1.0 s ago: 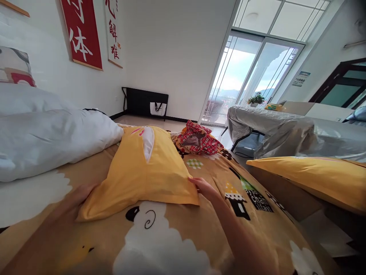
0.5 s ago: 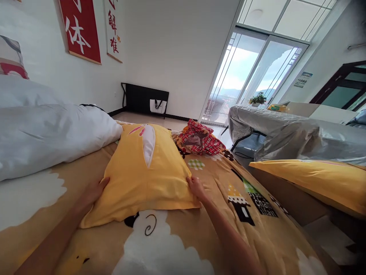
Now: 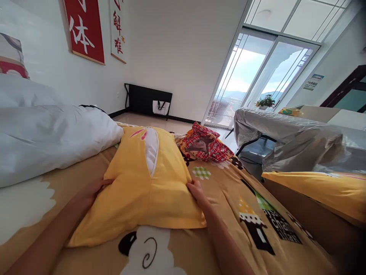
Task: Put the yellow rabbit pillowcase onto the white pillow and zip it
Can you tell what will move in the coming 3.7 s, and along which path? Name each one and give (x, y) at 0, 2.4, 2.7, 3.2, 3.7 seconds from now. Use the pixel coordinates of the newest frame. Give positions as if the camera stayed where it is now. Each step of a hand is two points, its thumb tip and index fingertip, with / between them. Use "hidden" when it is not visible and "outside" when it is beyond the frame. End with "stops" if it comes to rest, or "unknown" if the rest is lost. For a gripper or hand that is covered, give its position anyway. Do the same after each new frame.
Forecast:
right hand: (187, 185)/(186, 184) (188, 181)/(191, 186) (194, 178)/(193, 183) (190, 199)/(183, 189) (195, 196)/(195, 201)

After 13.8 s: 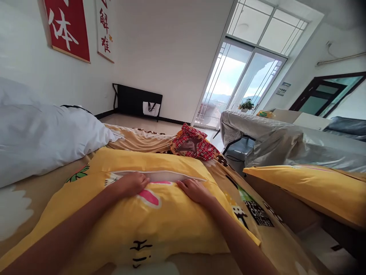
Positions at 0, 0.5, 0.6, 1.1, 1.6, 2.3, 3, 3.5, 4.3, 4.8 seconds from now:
white pillow in yellow rabbit pillowcase: (153, 205) (152, 200) (152, 198) (147, 185) (146, 181) (149, 183) (140, 184) (126, 188) (131, 190) (131, 189)
left hand: (149, 180)/(144, 190) (137, 175)/(130, 183) (135, 174)/(129, 183) (116, 165)/(112, 179) (99, 180)/(97, 182) (97, 182)/(102, 184) (96, 178)/(98, 183) (90, 179)/(90, 184) stops
right hand: (178, 182)/(182, 191) (183, 180)/(190, 187) (185, 180)/(191, 186) (127, 178)/(126, 183) (115, 182)/(111, 177) (105, 195)/(105, 196) (113, 180)/(108, 183) (100, 183)/(103, 187) (101, 181)/(109, 184) (102, 184)/(107, 188)

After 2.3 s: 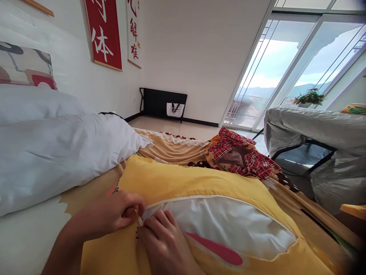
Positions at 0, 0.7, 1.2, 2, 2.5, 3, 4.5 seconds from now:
white pillow in yellow rabbit pillowcase: (200, 228) (190, 233) (173, 245) (178, 244) (180, 245) (181, 243) (179, 247)
left hand: (132, 217)/(137, 219) (131, 214)/(133, 221) (125, 217)/(124, 225) (125, 218)/(124, 224) (124, 220)/(124, 227) (126, 219)/(125, 225) (131, 214)/(132, 215)
right hand: (141, 239)/(141, 242) (151, 218)/(144, 219) (136, 226)/(140, 231) (137, 217)/(144, 219) (138, 222)/(143, 227) (139, 220)/(141, 222) (167, 219)/(168, 224)

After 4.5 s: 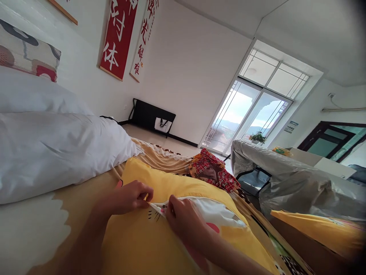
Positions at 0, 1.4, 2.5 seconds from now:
left hand: (145, 203)/(144, 205) (175, 211)/(177, 211) (175, 210)/(174, 216)
right hand: (170, 208)/(170, 213) (187, 213)/(187, 219) (197, 217)/(195, 222)

